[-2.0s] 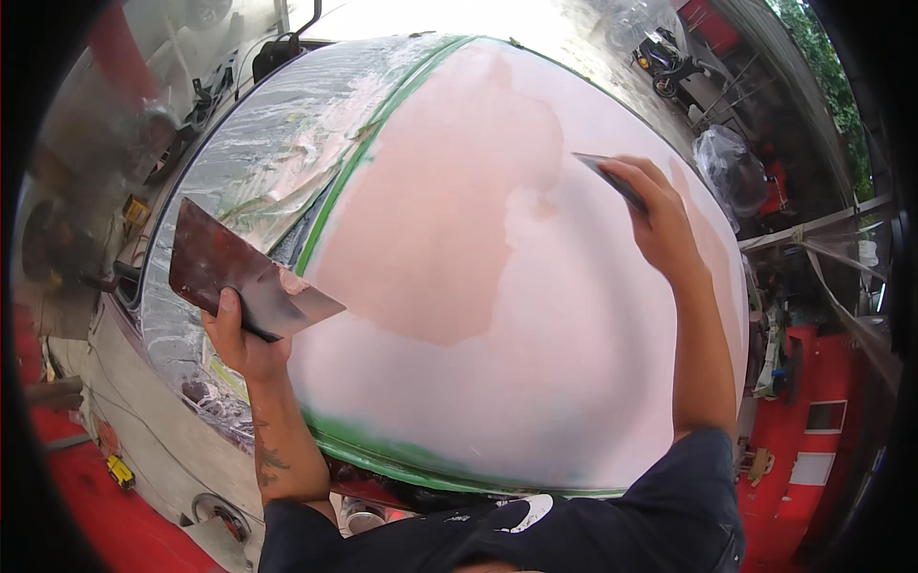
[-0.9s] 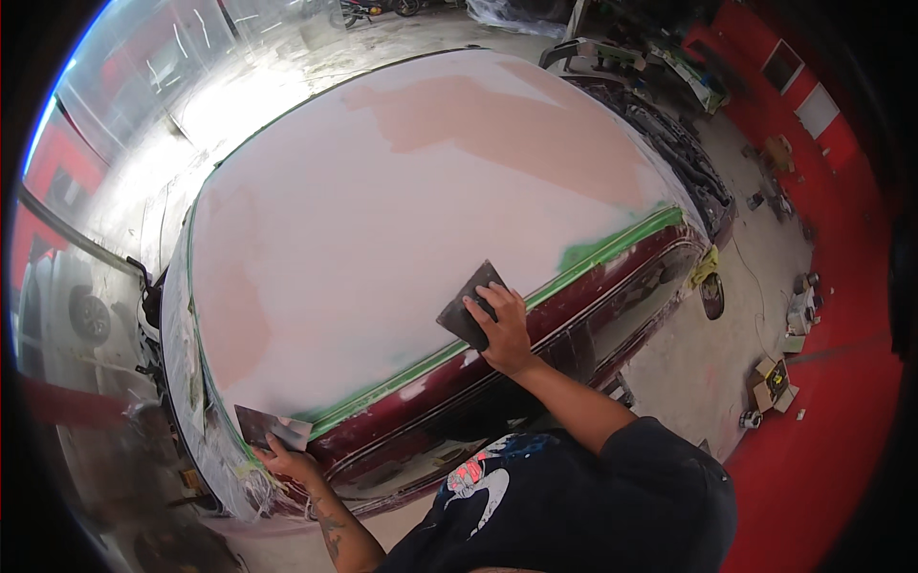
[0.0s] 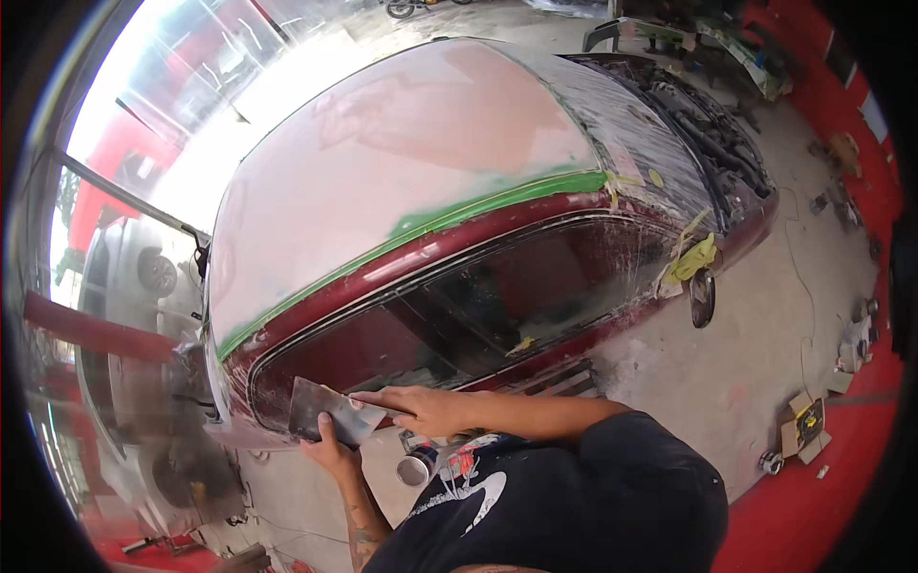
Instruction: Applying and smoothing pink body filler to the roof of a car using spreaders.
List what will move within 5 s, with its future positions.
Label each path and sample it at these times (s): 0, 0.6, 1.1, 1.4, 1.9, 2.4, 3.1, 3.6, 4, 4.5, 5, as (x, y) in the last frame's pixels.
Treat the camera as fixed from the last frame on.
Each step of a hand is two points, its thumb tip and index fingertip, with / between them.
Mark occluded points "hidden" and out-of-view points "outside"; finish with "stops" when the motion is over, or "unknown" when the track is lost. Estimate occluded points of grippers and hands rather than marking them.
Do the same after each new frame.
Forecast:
wide silver metal spreader: (331, 414) (391, 399) (438, 410) (482, 422) (492, 430) (604, 416) (656, 364) (634, 355) (652, 360) (689, 343) (706, 366)
dark metal spreader with black grip: (380, 405) (459, 394) (528, 329) (547, 361) (571, 403) hidden hidden (718, 376) (686, 384) (641, 412) (685, 432)
left hand: (319, 420)/(310, 410) (387, 403)/(370, 390) (420, 408)/(422, 392) (472, 412)/(469, 396) (483, 418)/(478, 403) (606, 403)/(599, 387) (658, 349)/(649, 330) (633, 344)/(623, 331) (655, 352)/(646, 340) (671, 334)/(671, 321) (685, 392)/(696, 375)
right hand: (395, 409)/(364, 378) (485, 406)/(438, 383) (534, 336)/(523, 296) (503, 395)/(487, 358) (569, 385)/(543, 369) (636, 382)/(609, 356) (643, 376)/(649, 349) (714, 393)/(707, 376) (673, 402)/(666, 386) (644, 424)/(650, 409) (679, 449)/(705, 424)

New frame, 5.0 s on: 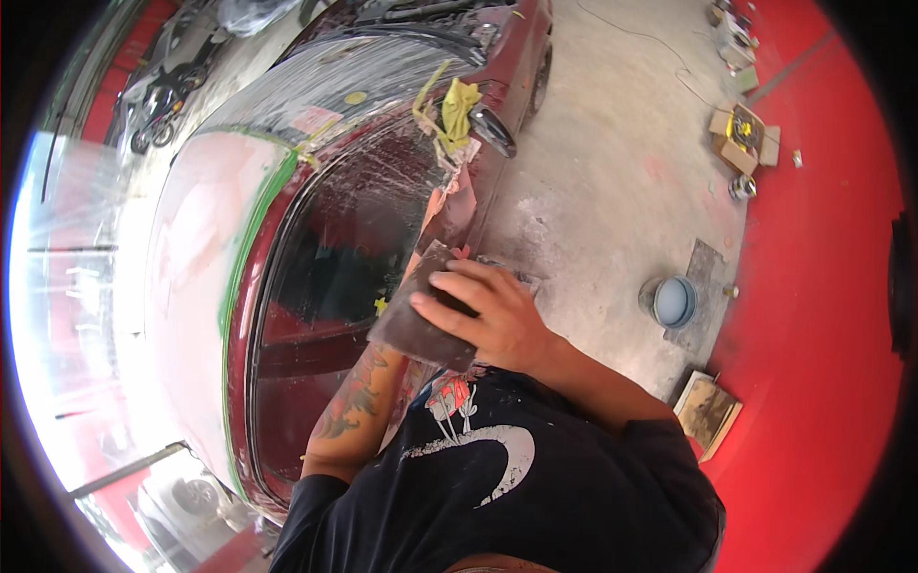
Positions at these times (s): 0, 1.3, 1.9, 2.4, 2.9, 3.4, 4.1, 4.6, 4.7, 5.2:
wide silver metal spreader: (450, 212) (444, 233) (442, 258) (435, 213) (419, 251) (440, 274) (385, 256) (419, 309) (435, 310) (494, 314)
dark metal spreader with black grip: (432, 308) (543, 223) (521, 218) (441, 270) (513, 210) (555, 251) (424, 375) (451, 262) (481, 239) (544, 219)
left hand: (450, 254)/(451, 228) (446, 265)/(458, 237) (436, 276)/(441, 237) (432, 278)/(436, 251) (406, 275)/(419, 235) (412, 290)/(436, 259) (378, 221)/(426, 211) (429, 265)/(438, 223) (438, 275)/(444, 230) (463, 271)/(480, 271)
right hand: (460, 320)/(439, 286) (534, 242)/(536, 205) (507, 237)/(518, 189) (453, 279)/(446, 231) (509, 234)/(505, 190) (546, 259)/(533, 241) (444, 386)/(412, 386) (453, 284)/(445, 242) (481, 254)/(481, 219) (553, 198)/(515, 182)

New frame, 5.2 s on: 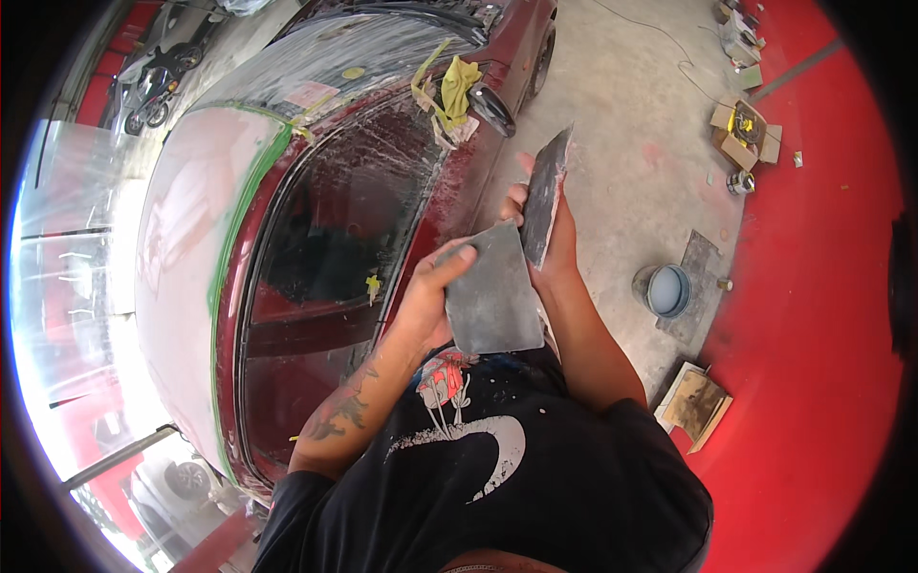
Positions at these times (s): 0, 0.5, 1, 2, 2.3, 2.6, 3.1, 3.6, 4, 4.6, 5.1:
wide silver metal spreader: (492, 291) (461, 255) (458, 275) (476, 219) (495, 237) (487, 239) (470, 249) (466, 260) (462, 268) (452, 266) (443, 267)
dark metal spreader with black grip: (546, 196) (551, 194) (555, 193) (598, 219) (594, 218) (588, 217) (532, 231) (506, 226) (499, 267) (481, 232) (473, 226)
left hand: (463, 245)/(479, 246) (425, 218)/(444, 220) (445, 236)/(452, 233) (476, 245)/(477, 214) (486, 265)/(516, 232) (472, 249)/(479, 229) (458, 210)/(460, 221) (468, 228)/(463, 227) (474, 245)/(468, 239) (439, 235)/(436, 239) (434, 236)/(431, 237)
right hand: (557, 175)/(518, 158) (486, 255)/(459, 230) (565, 186)/(559, 174) (594, 222)/(599, 210) (525, 256)/(519, 229) (597, 226)/(594, 210) (520, 253)/(523, 244) (492, 259)/(496, 248) (488, 286)/(498, 274) (480, 261)/(470, 226) (471, 258)/(463, 228)

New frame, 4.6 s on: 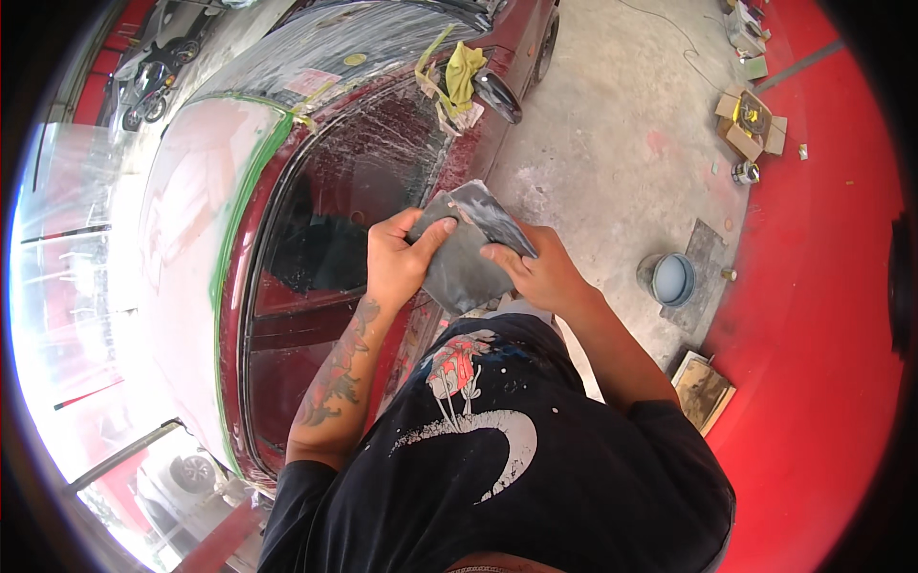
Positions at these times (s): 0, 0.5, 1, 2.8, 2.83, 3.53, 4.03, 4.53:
wide silver metal spreader: (462, 255) (452, 257) (449, 257) (449, 250) (449, 250) (453, 275) (504, 282) (455, 267)
dark metal spreader with black grip: (492, 221) (484, 215) (474, 208) (497, 237) (498, 238) (546, 256) (535, 265) (524, 274)
left hand: (448, 224)/(444, 228) (443, 225)/(440, 226) (438, 222)/(434, 226) (436, 211)/(434, 220) (436, 211)/(434, 220) (440, 219)/(448, 231) (496, 236)/(500, 236) (454, 232)/(451, 236)
right hand: (491, 251)/(480, 215) (482, 247)/(473, 216) (474, 243)/(464, 208) (505, 265)/(482, 220) (505, 266)/(482, 221) (540, 219)/(518, 194) (530, 214)/(481, 211) (512, 223)/(464, 218)

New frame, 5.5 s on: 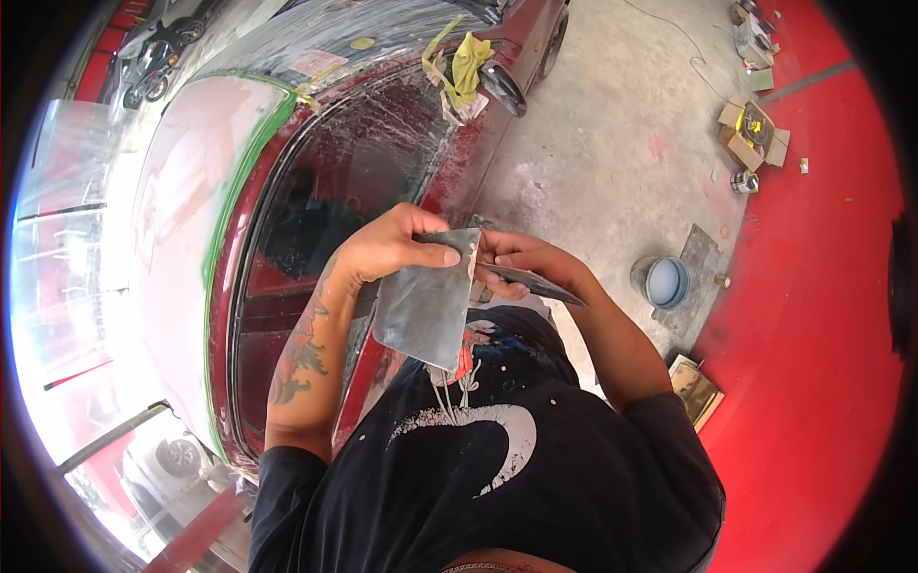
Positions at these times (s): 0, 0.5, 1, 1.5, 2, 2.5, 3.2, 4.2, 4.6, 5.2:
wide silver metal spreader: (427, 297) (443, 311) (482, 292) (483, 310) (480, 299) (492, 297) (468, 278) (443, 256) (456, 240) (492, 210)
dark metal spreader with black grip: (528, 282) (527, 282) (520, 236) (510, 272) (529, 231) (504, 226) (500, 208) (489, 226) (515, 256) (467, 285)
left hand: (452, 262)/(453, 258) (473, 278)/(465, 275) (496, 266)/(489, 265) (499, 293)/(496, 284) (488, 264)/(483, 264) (497, 275)/(493, 267) (463, 251)/(461, 253) (431, 234)/(426, 233) (443, 232)/(436, 223) (487, 254)/(499, 216)
right hand: (497, 263)/(475, 268) (479, 252)/(469, 263) (507, 188)/(462, 197) (502, 229)/(462, 254) (507, 190)/(479, 169) (488, 221)/(448, 211) (514, 193)/(494, 193) (486, 252)/(485, 236) (519, 274)/(515, 244) (507, 288)/(474, 265)

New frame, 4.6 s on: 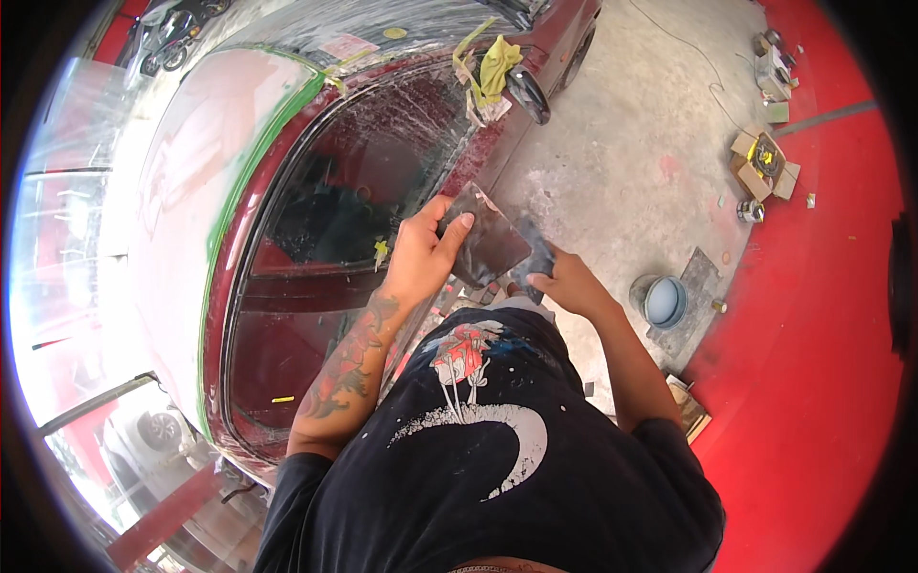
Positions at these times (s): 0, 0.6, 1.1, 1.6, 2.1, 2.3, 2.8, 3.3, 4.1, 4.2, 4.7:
wide silver metal spreader: (480, 236) (518, 211) (510, 232) (517, 284) (433, 212) (450, 242) (403, 218) (404, 227) (406, 225) stops
dark metal spreader with black grip: (532, 259) (489, 282) (533, 250) (530, 226) (457, 319) (504, 211) (514, 267) (518, 253) (527, 243) stops
left hand: (470, 227)/(463, 218) (508, 254)/(524, 219) (499, 265)/(517, 221) (500, 284)/(512, 262) (443, 186)/(479, 180) (445, 194)/(501, 197) (405, 175)/(462, 152) (403, 181)/(461, 159) (409, 179)/(463, 159) stops
right hand: (535, 277)/(534, 248) (526, 289)/(499, 263) (539, 261)/(539, 233) (546, 243)/(535, 210) (467, 344)/(437, 339) (532, 236)/(514, 199) (507, 303)/(500, 270) (509, 282)/(503, 252) (507, 290)/(506, 245) (507, 289)/(507, 244) (521, 273)/(511, 241)

